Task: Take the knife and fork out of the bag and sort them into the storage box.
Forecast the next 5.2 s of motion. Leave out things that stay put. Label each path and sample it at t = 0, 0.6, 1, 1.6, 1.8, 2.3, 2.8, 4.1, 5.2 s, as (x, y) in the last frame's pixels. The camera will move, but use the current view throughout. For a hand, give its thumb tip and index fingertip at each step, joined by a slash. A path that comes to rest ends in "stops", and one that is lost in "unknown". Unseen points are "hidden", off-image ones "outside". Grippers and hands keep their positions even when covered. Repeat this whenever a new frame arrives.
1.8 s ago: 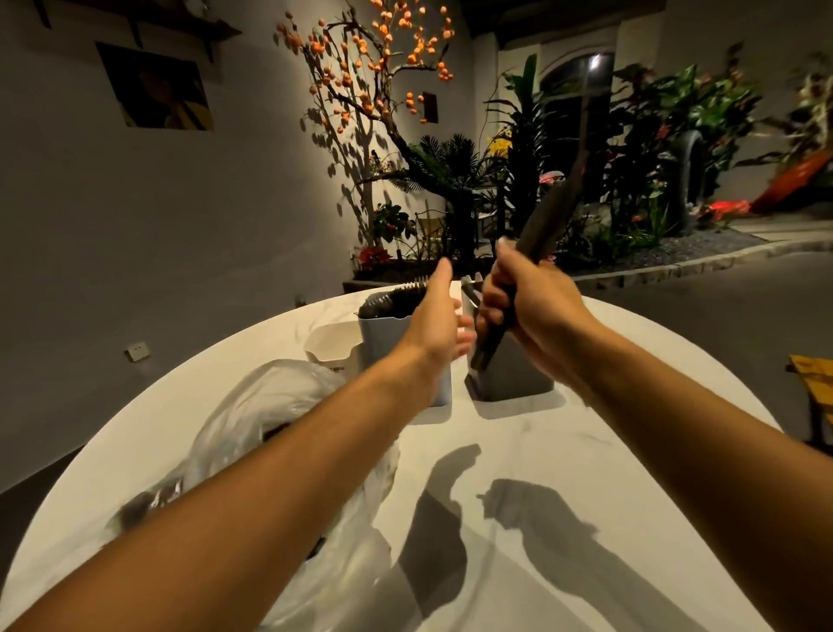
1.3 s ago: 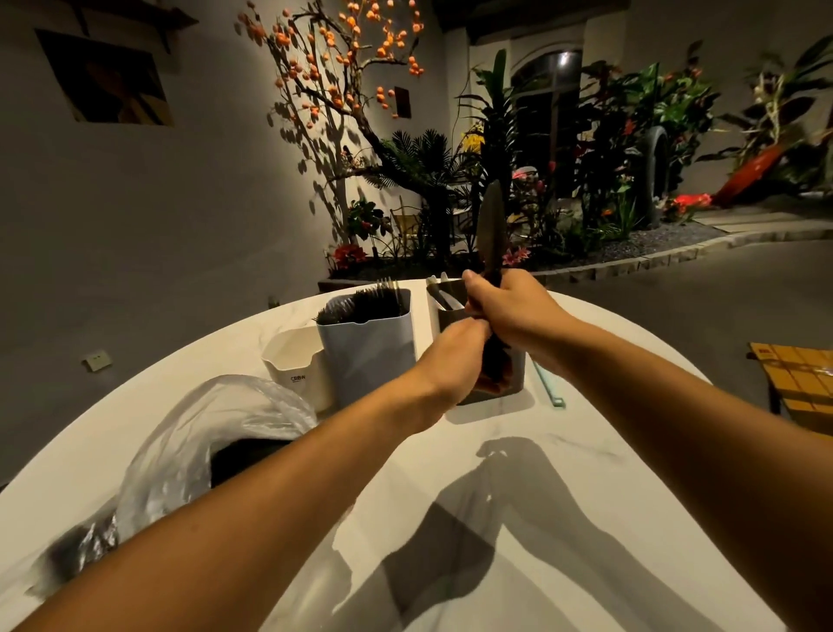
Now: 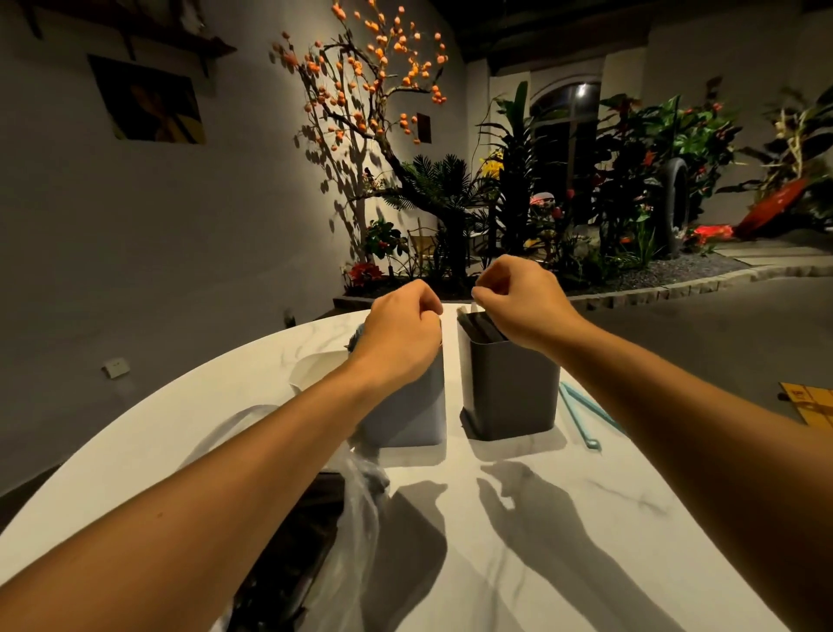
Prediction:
bunch of dark plastic forks: hidden hidden hidden hidden hidden hidden hidden (295, 465) (270, 470)
clear plastic cutlery bag: (286, 534) outside (204, 615) (232, 596) (221, 611) (229, 610) (218, 620) (236, 593) (236, 593)
left hand: (424, 304)/(441, 304) (282, 430)/(287, 464) (296, 492)/(335, 460) (301, 491)/(332, 463) (281, 449)/(316, 469) (263, 439)/(303, 457) (297, 461)/(343, 482) (316, 459)/(342, 468) (257, 429)/(304, 447)
right hand: (474, 286)/(475, 283) (291, 520)/(282, 523) (314, 515)/(303, 489) (332, 532)/(315, 486) (337, 534)/(314, 488) (321, 521)/(320, 475) (294, 537)/(284, 488) (369, 463)/(353, 451) (316, 513)/(319, 522)

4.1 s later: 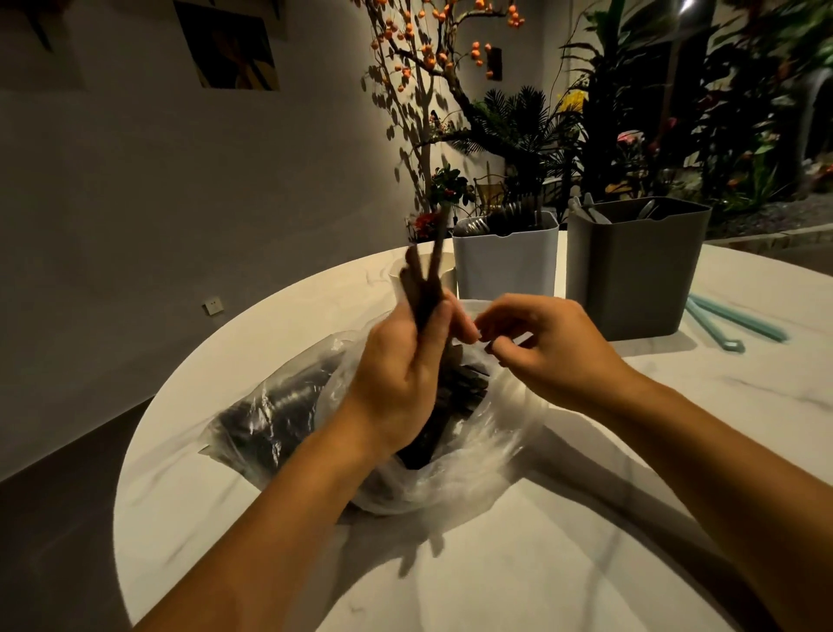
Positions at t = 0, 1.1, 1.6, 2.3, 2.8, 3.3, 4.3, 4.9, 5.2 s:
bunch of dark plastic forks: (426, 310) (393, 326) (411, 360) (394, 336) (430, 358) (416, 356) (442, 341) (520, 195) (585, 144)
single dark plastic knife: hidden hidden hidden hidden (445, 361) (438, 353) (476, 344) (577, 223) (644, 132)
left hand: (449, 302)/(472, 319) (378, 289)/(424, 308) (436, 313)/(441, 342) (412, 333)/(443, 328) (454, 323)/(489, 350) (439, 320)/(465, 358) (471, 277)/(499, 334) (555, 152)/(574, 164) (631, 90)/(642, 122)
right hand: (486, 336)/(469, 323) (443, 365)/(439, 382) (472, 334)/(456, 281) (450, 369)/(446, 331) (427, 391)/(412, 407) (427, 392)/(411, 371) (474, 263)/(469, 242) (576, 141)/(571, 90) (639, 84)/outside

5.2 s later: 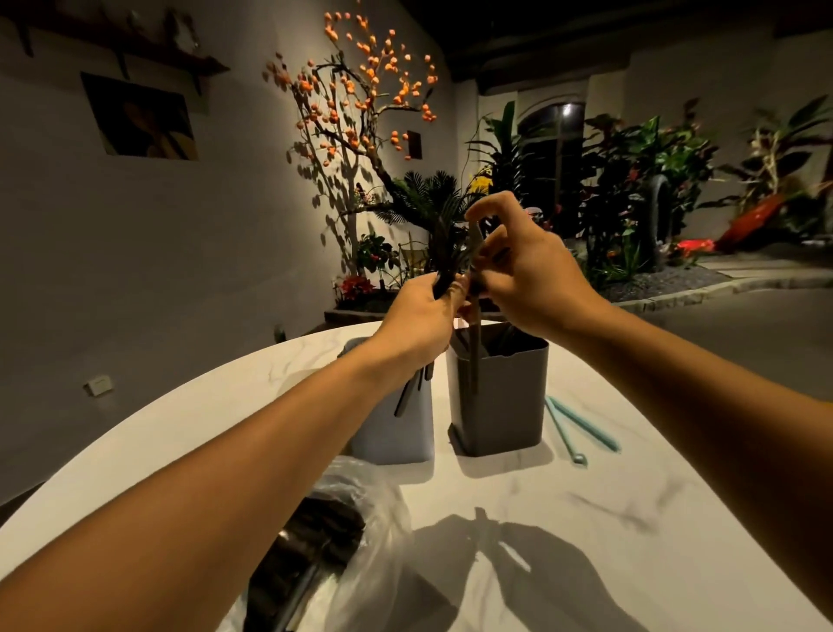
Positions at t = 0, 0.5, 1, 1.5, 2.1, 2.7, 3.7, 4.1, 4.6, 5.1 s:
bunch of dark plastic forks: (432, 313) (460, 263) (446, 322) (418, 342) (377, 342) (366, 343) (361, 351) (372, 305) (385, 287) (391, 344)
single dark plastic knife: (475, 308) (503, 267) (500, 327) hidden hidden hidden hidden hidden hidden hidden
left hand: (464, 273)/(473, 301) (487, 235)/(500, 253) (474, 295)/(487, 316) (460, 305)/(440, 331) (410, 337)/(406, 358) (373, 345)/(351, 332) (402, 324)/(396, 345) (395, 286)/(396, 304) (412, 279)/(407, 287) (392, 333)/(388, 301)
right hand: (468, 270)/(466, 215) (491, 248)/(502, 172) (504, 310)/(493, 273) (438, 288)/(436, 292) (398, 288)/(388, 268) (397, 292)/(387, 284) (375, 296)/(377, 278) (356, 264)/(370, 241) (368, 261)/(365, 233) (372, 318)/(373, 311)

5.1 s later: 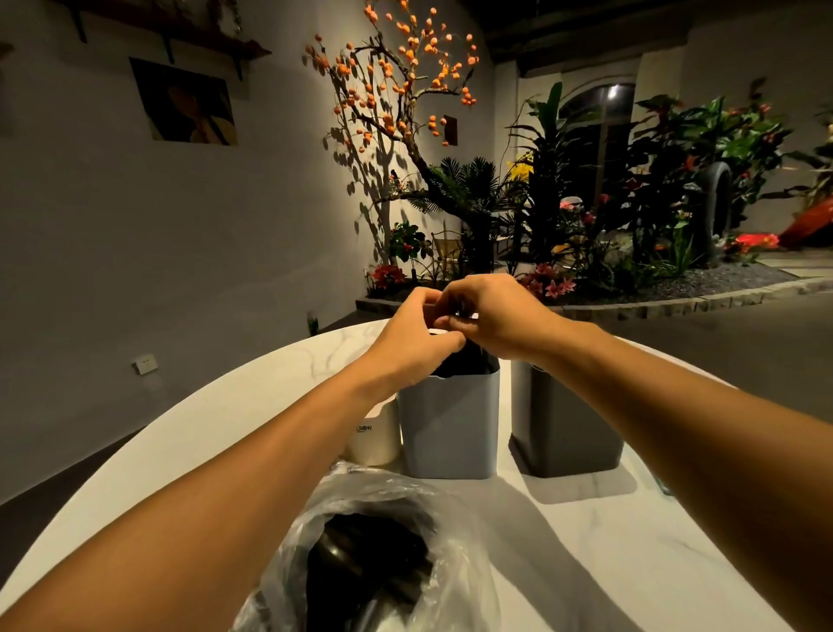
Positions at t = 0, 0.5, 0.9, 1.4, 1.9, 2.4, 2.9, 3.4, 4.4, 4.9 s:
clear plastic cutlery bag: (362, 560) (362, 560) (362, 560) (362, 560) (324, 566) (309, 549) (307, 579) (303, 585) (297, 603) (298, 595)
left hand: (458, 337)/(453, 300) (424, 332)/(430, 313) (418, 320)/(428, 335) (383, 329)/(405, 325) (357, 485)/(368, 486) (330, 529)/(364, 507) (316, 526)/(366, 504) (314, 525)/(355, 519) (336, 518)/(363, 526) (318, 516)/(349, 503)
right hand: (436, 320)/(437, 311) (443, 353)/(441, 317) (421, 398)/(426, 328) (482, 326)/(448, 337) (384, 530)/(373, 527) (374, 567)/(363, 530) (357, 571)/(346, 527) (355, 601)/(340, 540) (342, 615)/(321, 552) (364, 580)/(349, 541)

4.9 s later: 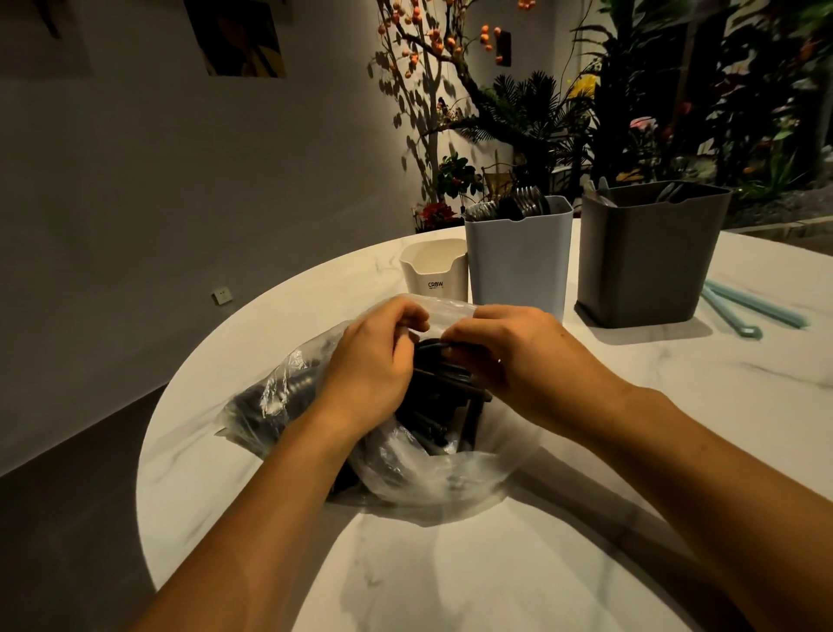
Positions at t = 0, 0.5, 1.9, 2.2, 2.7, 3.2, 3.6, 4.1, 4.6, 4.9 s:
bunch of dark plastic knives: (440, 349) (448, 330) (368, 301) (379, 308) (385, 317) (445, 282) (442, 371) (447, 351) (450, 337) (451, 343)
left hand: (403, 329)/(430, 319) (445, 371)/(446, 303) (339, 261)/(377, 274) (383, 272)/(440, 302) (422, 273)/(432, 302) (284, 268)/(383, 270) (412, 346)/(443, 393) (455, 315)/(490, 355) (455, 317)/(474, 331) (443, 301)/(486, 329)
right hand: (449, 362)/(433, 339) (457, 337)/(450, 312) (466, 294)/(432, 333) (454, 297)/(422, 314) (434, 309)/(418, 324) (490, 288)/(478, 295) (483, 348)/(468, 344) (490, 309)/(473, 304) (488, 307)/(473, 295) (485, 306)/(470, 290)

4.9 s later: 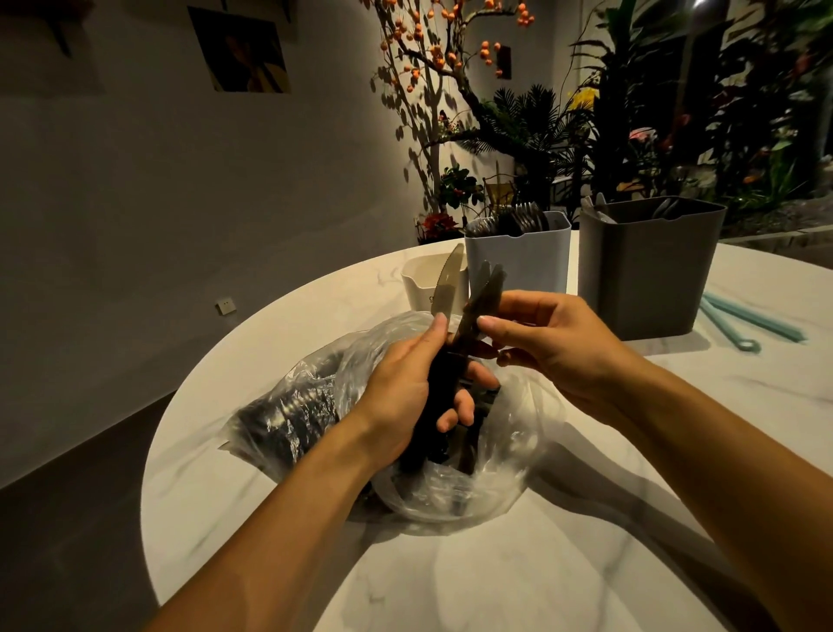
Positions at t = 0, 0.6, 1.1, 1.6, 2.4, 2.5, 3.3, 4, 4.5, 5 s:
bunch of dark plastic knives: (452, 358) (472, 313) (527, 196) (661, 91) hidden hidden hidden hidden hidden hidden
bunch of dark plastic cutlery: hidden hidden hidden hidden hidden hidden hidden (450, 361) (470, 332) (440, 336)
left hand: (443, 318)/(486, 344) (489, 318)/(490, 350) (534, 181)/(547, 225) (671, 77)/(674, 82) (531, 201)/(544, 222) (493, 234)/(505, 267) (432, 370)/(469, 356) (432, 378)/(451, 333) (470, 349)/(472, 339) (439, 293)/(472, 326)
right hand: (485, 323)/(470, 307) (485, 278)/(475, 271) (539, 142)/(523, 129) (668, 25)/(652, 22) (544, 226)/(538, 234) (510, 283)/(501, 290) (450, 388)/(437, 368) (449, 386)/(430, 345) (478, 305)/(481, 299) (492, 283)/(466, 318)

